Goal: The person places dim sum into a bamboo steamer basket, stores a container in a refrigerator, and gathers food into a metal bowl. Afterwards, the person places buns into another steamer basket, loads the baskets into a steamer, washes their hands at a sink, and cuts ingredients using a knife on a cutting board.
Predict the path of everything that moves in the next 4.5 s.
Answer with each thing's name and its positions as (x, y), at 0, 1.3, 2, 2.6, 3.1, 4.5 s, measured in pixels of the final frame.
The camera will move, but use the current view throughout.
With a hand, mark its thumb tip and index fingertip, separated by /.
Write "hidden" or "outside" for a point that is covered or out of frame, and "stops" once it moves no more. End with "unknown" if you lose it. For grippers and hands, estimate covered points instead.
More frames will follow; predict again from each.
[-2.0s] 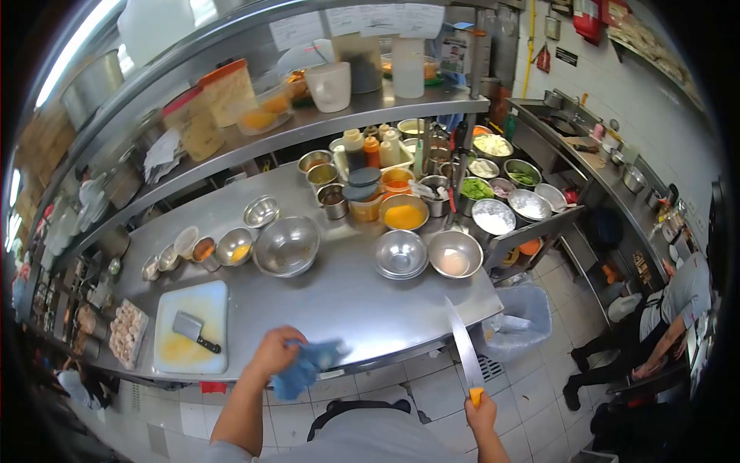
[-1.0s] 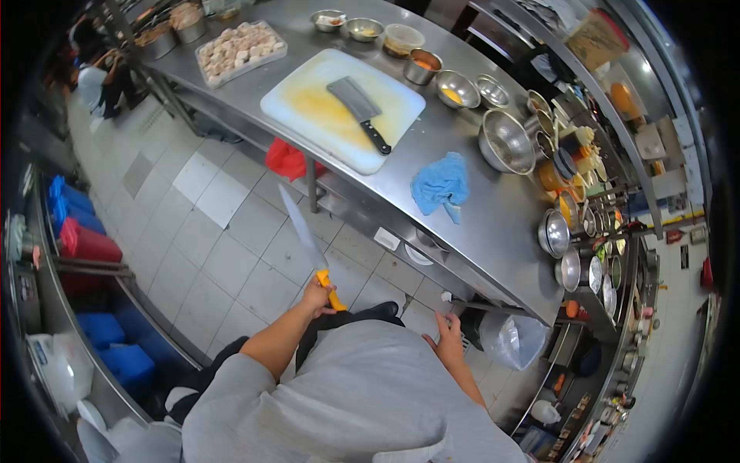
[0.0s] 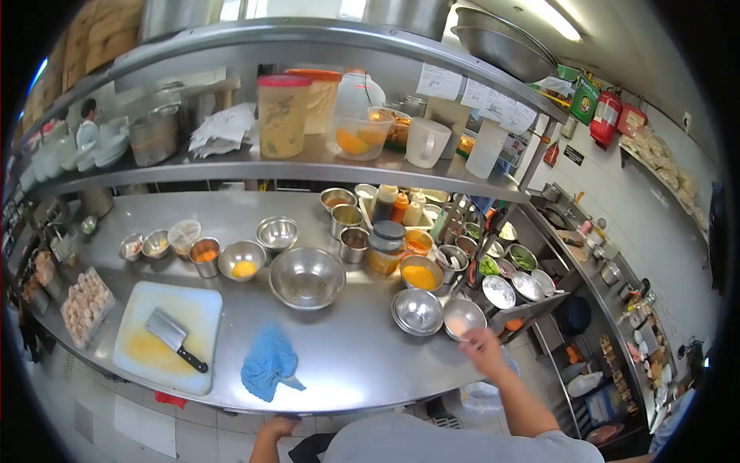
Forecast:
paper order ticket: (439, 81) (298, 110) hidden hidden hidden hidden
paper order ticket: (478, 95) (478, 95) (429, 93) (155, 79) stops
paper order ticket: (520, 118) (520, 118) (520, 118) (520, 118) (520, 118) (425, 90)
left hand: (297, 424)/(296, 416) (307, 125)/(307, 99) (421, 100)/(412, 78) (149, 80)/(143, 74) (443, 123)/(434, 110) (408, 82)/(402, 85)
right hand: (464, 345)/(465, 334) (404, 384)/(403, 380) (402, 385)/(402, 379) (401, 385)/(401, 379) (488, 285)/(483, 284) (437, 82)/(433, 92)

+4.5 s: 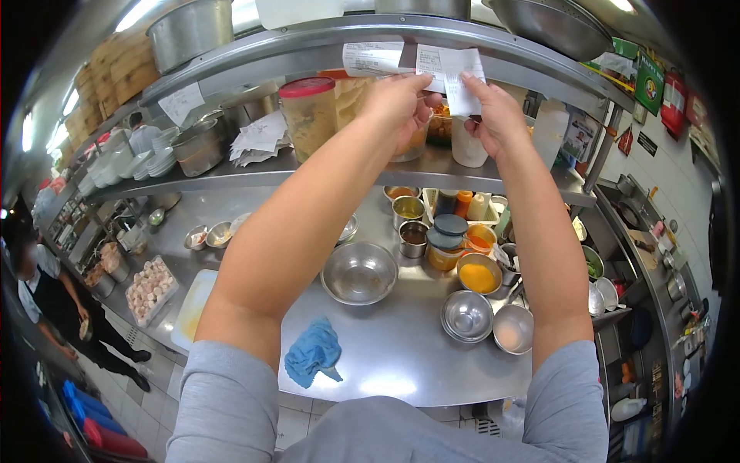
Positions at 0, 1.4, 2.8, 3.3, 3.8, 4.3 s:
black-handled cleaver: (218, 322) (218, 322) (218, 322) (175, 291) (163, 301) (166, 310)
bamboo steamer basket: hidden hidden (82, 127) (82, 148) (188, 307) (188, 307)
paper order ticket: (459, 79) (477, 75) stops
left hand: (428, 74)/(425, 78) (326, 346)/(324, 334) (83, 124)/(78, 113) (77, 181)/(77, 177) (147, 253)/(149, 241) (201, 150)/(210, 142)
right hand: (465, 69)/(465, 81) (336, 337)/(342, 312) (246, 345)/(256, 330) (215, 337)/(219, 329) (214, 342)/(218, 333) (217, 344)/(221, 335)

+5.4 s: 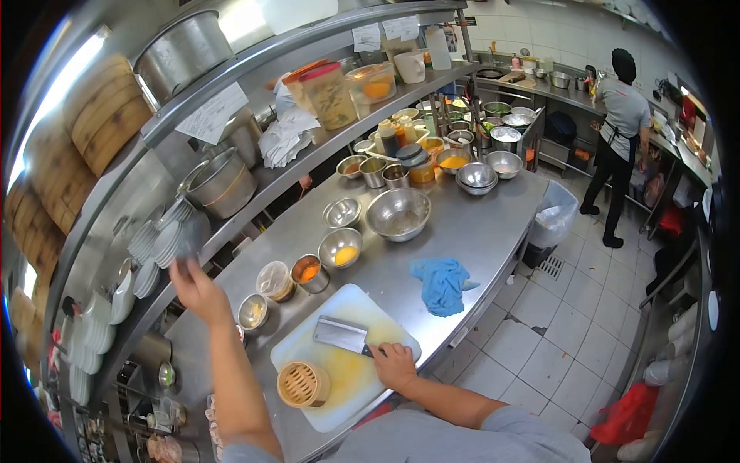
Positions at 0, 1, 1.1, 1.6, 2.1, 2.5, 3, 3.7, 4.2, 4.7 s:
perforated metal steamer liner: (191, 237) (280, 397) (275, 399) stops
dim sum dumpling: hidden hidden hidden hidden hidden hidden hidden hidden (232, 399) (296, 384)
left hand: (192, 255)/(182, 248) (280, 394)/(270, 387) (261, 402)/(251, 393) (233, 422)/(224, 416) (277, 394)/(272, 380) (218, 429)/(210, 421) (298, 386)/(288, 371) (233, 409)/(224, 400) (236, 401)/(226, 393) (293, 393)/(283, 377)
right hand: (380, 358)/(373, 344) (366, 364)/(357, 349) stops

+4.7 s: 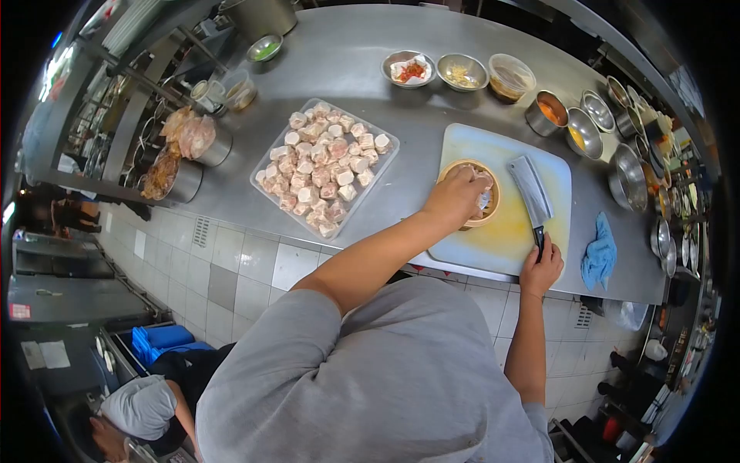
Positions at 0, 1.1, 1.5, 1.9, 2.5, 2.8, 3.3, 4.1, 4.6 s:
left hand: (478, 207)/(486, 183) (465, 207)/(470, 182) (468, 205)/(473, 178) (459, 201)/(465, 179) (466, 200)/(468, 176) (461, 197)/(467, 177) (461, 201)/(468, 180) (606, 277)/(614, 266) (612, 265)/(612, 258)
right hand: (537, 246)/(548, 231) (485, 219)/(510, 204) (481, 210)/(497, 197) (493, 205)/(494, 193) (477, 212)/(498, 188) (479, 213)/(496, 197) (484, 211)/(503, 194) (581, 282)/(589, 267) (608, 281)/(615, 273)

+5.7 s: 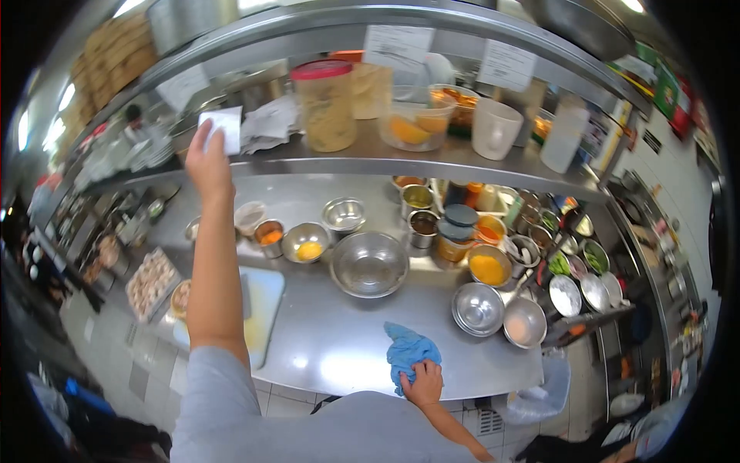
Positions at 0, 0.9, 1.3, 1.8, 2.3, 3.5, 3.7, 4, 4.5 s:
clear plastic container of dim sum: (151, 282) (151, 282) (151, 282) (151, 282) (151, 282) (151, 282) (147, 286) (133, 304) (100, 321)
small steel bowl: (478, 308) (478, 308) (479, 307) (389, 351) (250, 395) (118, 345) (124, 319) (120, 337) (92, 333)
small steel bowl: hidden hidden hidden (488, 310) (474, 316) (103, 328) (103, 304) (98, 320) (69, 322)
paper order ticket: (221, 130) (274, 118) hidden hidden hidden hidden hidden hidden hidden
left hand: (226, 129)/(218, 118) (270, 121)/(246, 102) (363, 363)/(357, 337) (376, 363)/(380, 356) (242, 413)/(241, 396) (116, 349)/(119, 345) (118, 327)/(121, 325) (114, 336)/(117, 333) (85, 338)/(87, 335)
right hand: (402, 373)/(413, 367) (414, 376)/(424, 367) (479, 331)/(483, 324) (409, 375)/(406, 367) (463, 320)/(468, 316) (157, 263)/(164, 268) (160, 262)/(170, 262) (148, 286)/(154, 287) (110, 311)/(113, 315)

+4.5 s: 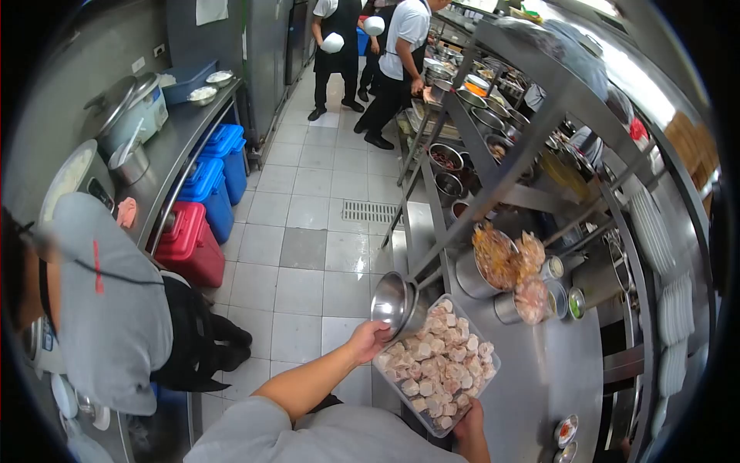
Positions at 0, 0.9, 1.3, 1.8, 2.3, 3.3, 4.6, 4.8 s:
clear plastic container of dim sum: (439, 365) (339, 159) (349, 101) (368, 70) (334, 51) (319, 30) (321, 30) (319, 23)
small steel bowl: (392, 304) (274, 131) (304, 90) (333, 67) (303, 49) (294, 22) (276, 21) (286, 25)
small steel bowl: (412, 310) (291, 112) (316, 70) (343, 51) (313, 36) (302, 16) (274, 25) (287, 28)
left hand: (385, 324)/(391, 323) (279, 138)/(292, 135) (304, 96)/(311, 96) (332, 69)/(339, 69) (304, 51)/(308, 51) (297, 24)/(300, 24) (276, 22)/(268, 22) (292, 26)/(282, 24)
right hand: (469, 393)/(458, 384) (382, 163)/(373, 166) (380, 105)/(376, 109) (390, 70)/(389, 73) (352, 46)/(350, 50) (331, 27)/(329, 29) (334, 23)/(329, 23) (335, 23)/(328, 23)

